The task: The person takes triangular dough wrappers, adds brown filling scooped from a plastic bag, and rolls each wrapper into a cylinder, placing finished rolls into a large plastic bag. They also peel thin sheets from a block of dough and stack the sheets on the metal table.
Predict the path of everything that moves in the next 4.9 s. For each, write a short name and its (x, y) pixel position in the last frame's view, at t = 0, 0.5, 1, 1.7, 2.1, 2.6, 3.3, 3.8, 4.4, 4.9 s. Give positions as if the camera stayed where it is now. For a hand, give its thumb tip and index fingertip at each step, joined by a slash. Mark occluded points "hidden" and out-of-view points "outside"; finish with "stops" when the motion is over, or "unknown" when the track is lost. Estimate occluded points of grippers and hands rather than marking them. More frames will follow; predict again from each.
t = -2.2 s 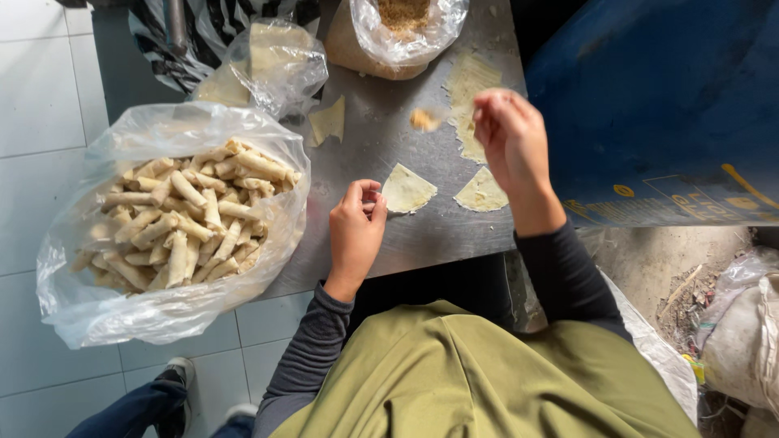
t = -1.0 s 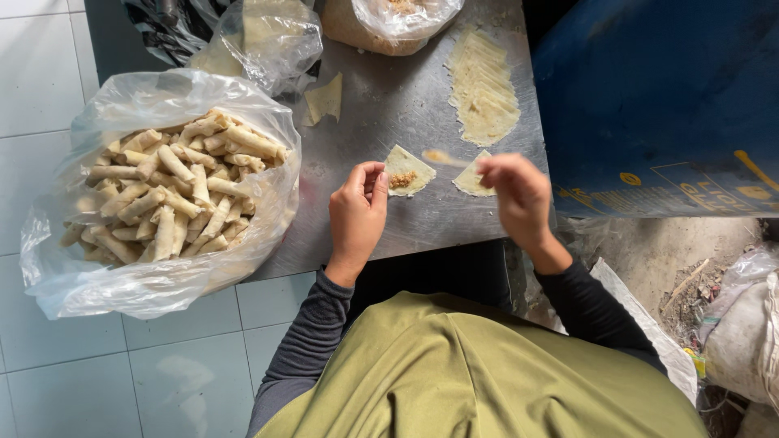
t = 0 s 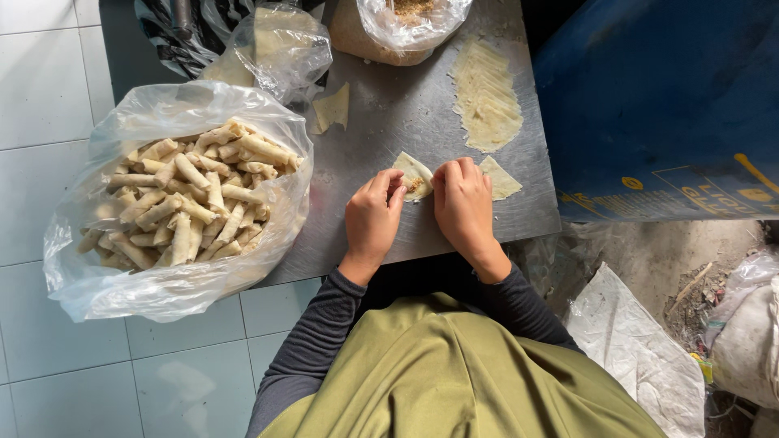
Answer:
triangular dough wrapper: (414, 178) (407, 171) (408, 171) (407, 171) (407, 170) (407, 170) (404, 152) (229, 178) stops
triangular dough wrapper: (499, 180) (499, 180) (499, 180) (499, 180) (499, 180) (499, 180) (499, 180) (499, 180) (493, 186) (420, 172)
left hand: (404, 187)/(399, 175) (404, 193)/(400, 176) (406, 191)/(399, 186) (410, 190)/(405, 190) (409, 188)/(403, 184) (408, 184)/(403, 181) (409, 146)/(395, 142) (250, 216)/(210, 230) (477, 190)/(468, 187) (404, 174)/(392, 164)
right hand: (436, 179)/(439, 174) (417, 198)/(409, 181) (420, 194)/(414, 188) (418, 188)/(423, 185) (416, 185)/(422, 177) (421, 181)/(423, 174) (441, 134)/(458, 124) (506, 208)/(518, 200) (514, 188)/(520, 188) (461, 85)/(467, 69)

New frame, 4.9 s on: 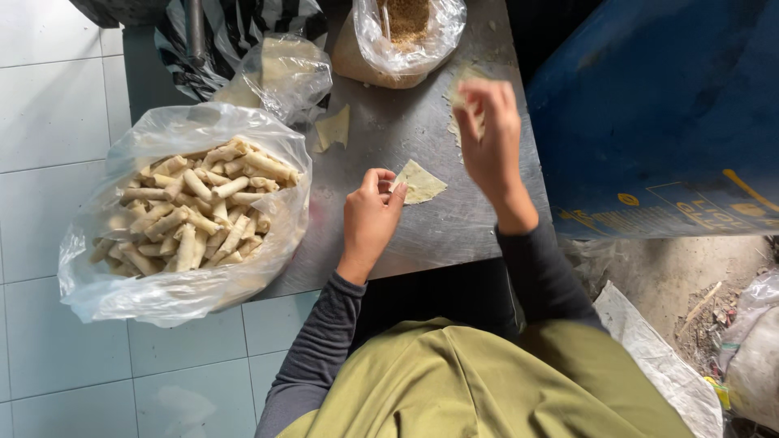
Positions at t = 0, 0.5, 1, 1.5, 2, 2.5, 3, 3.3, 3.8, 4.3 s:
small clear plastic spoon: (386, 19) outside outside outside (416, 19) (442, 37) (434, 181) (431, 199) (471, 114) (407, 35)
left hand: (402, 186)/(390, 176) (387, 178)/(381, 170) (387, 183)/(382, 175) (386, 185)/(380, 175) (385, 188)/(378, 177) (387, 189)/(381, 179) (393, 192)/(386, 181) (395, 192)/(388, 181) (401, 192)/(396, 185) (407, 192)/(400, 183)
right hand: (455, 99)/(460, 84) (383, 18)/(394, 1) outside outside outside/(427, 6) (492, 31)/(478, 31) (466, 181)/(458, 177) (457, 216)/(447, 212) (519, 128)/(504, 124) (436, 173)/(444, 162)

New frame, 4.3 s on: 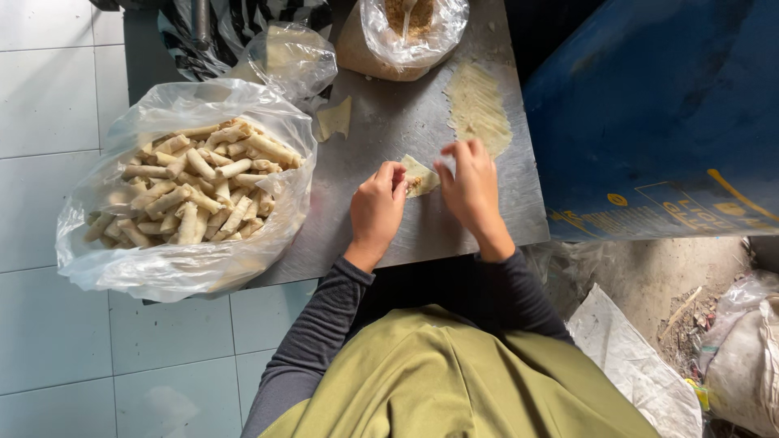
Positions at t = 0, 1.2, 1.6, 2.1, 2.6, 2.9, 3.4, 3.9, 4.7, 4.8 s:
triangular dough wrapper: (417, 178) (412, 171) (411, 171) (413, 171) (414, 167) (412, 168) (415, 147) (250, 199) stops
triangular dough wrapper: hidden hidden hidden hidden hidden hidden hidden hidden (475, 128) (436, 165)
left hand: (407, 180)/(400, 171) (407, 179)/(403, 173) (407, 189)/(406, 186) (411, 185)/(408, 183) (413, 176)/(408, 175) (409, 171)/(398, 167) (421, 151)/(412, 149) (432, 162)/(437, 154) (436, 140)/(438, 140) (424, 144)/(423, 149)
right hand: (436, 161)/(445, 151) (410, 185)/(424, 179) (416, 191)/(423, 191) (416, 191)/(426, 183) (422, 184)/(426, 176) (423, 169)/(429, 161) (478, 148)/(480, 145) (480, 171)/(483, 160) (478, 133)/(478, 128) (448, 137)/(448, 134)

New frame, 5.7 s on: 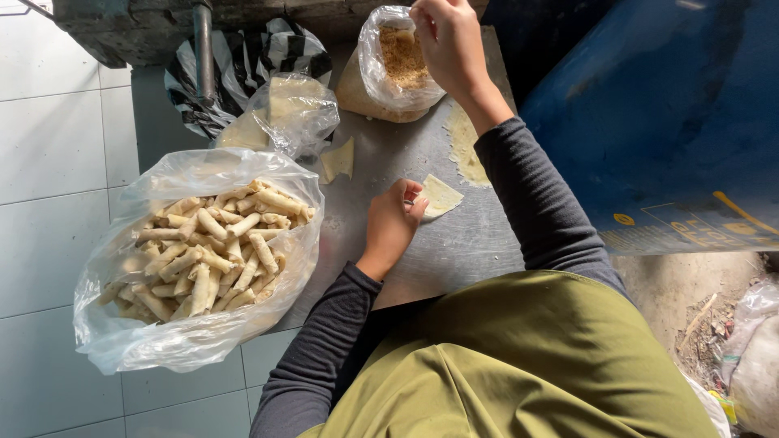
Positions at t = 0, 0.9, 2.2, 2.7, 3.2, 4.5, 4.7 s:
small clear plastic spoon: (420, 29) (463, 135) (432, 69) (417, 72) stops
left hand: (426, 199)/(417, 188) (416, 200)/(411, 189) (428, 209)/(426, 194) (433, 212)/(433, 206) (433, 227)/(430, 212) (441, 208)/(434, 202) (439, 196)/(431, 195)
right hand: (416, 11)/(416, 11) (513, 119)/(499, 127) (454, 104)/(457, 78) (463, 215)/(469, 212) (442, 221)/(443, 211) (449, 208)/(455, 202) (448, 198)/(454, 195)

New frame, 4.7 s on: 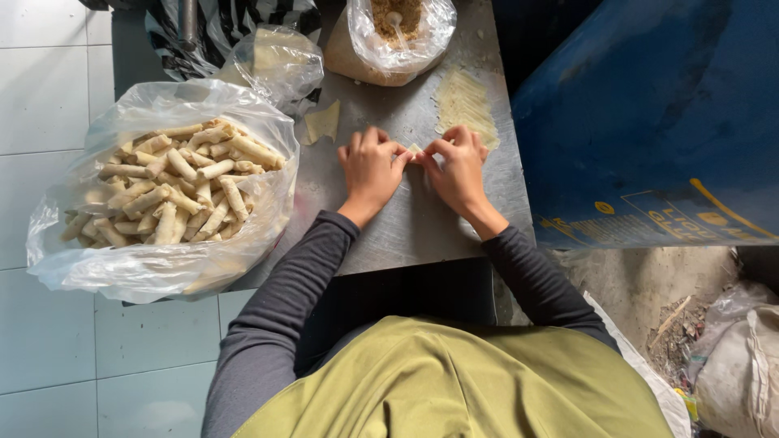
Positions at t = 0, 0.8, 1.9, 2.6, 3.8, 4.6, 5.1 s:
small clear plastic spoon: (397, 27) (397, 27) (397, 27) (397, 27) (389, 5) (409, 16) (418, 1)
triangular dough wrapper: (415, 155) (412, 162) (165, 164) stops
triangular dough wrapper: hidden hidden hidden (502, 98) (408, 150) stops
left hand: (410, 156)/(403, 155) (403, 145)/(394, 137) (435, 157)/(445, 146) (449, 142)/(455, 141) (389, 152)/(384, 140) stops
right hand: (419, 159)/(425, 157) (416, 145)/(428, 134) (475, 152)/(479, 137) (506, 87)/(505, 88) outside outside outside

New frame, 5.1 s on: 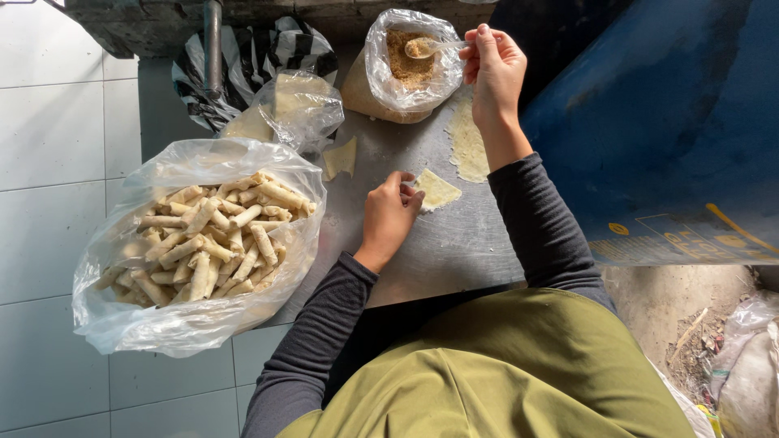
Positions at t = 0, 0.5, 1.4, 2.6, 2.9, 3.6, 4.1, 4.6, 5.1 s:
small clear plastic spoon: (438, 46) (463, 178) (468, 197) (404, 69) stops
left hand: (420, 194)/(412, 180) (416, 199)/(414, 186) (417, 197)/(420, 185) (434, 199)/(428, 188) (438, 206)/(430, 203) (429, 196)/(428, 192) (435, 196)/(432, 197) (435, 198)/(430, 195) (434, 194)/(430, 190)
right hand: (483, 26)/(469, 38) (506, 164)/(493, 170) (496, 208)/(491, 201) (460, 200)/(466, 191) (457, 195)/(461, 191) (438, 196)/(438, 193) (444, 202)/(447, 199) (444, 198)/(448, 192) (445, 192)/(447, 184)

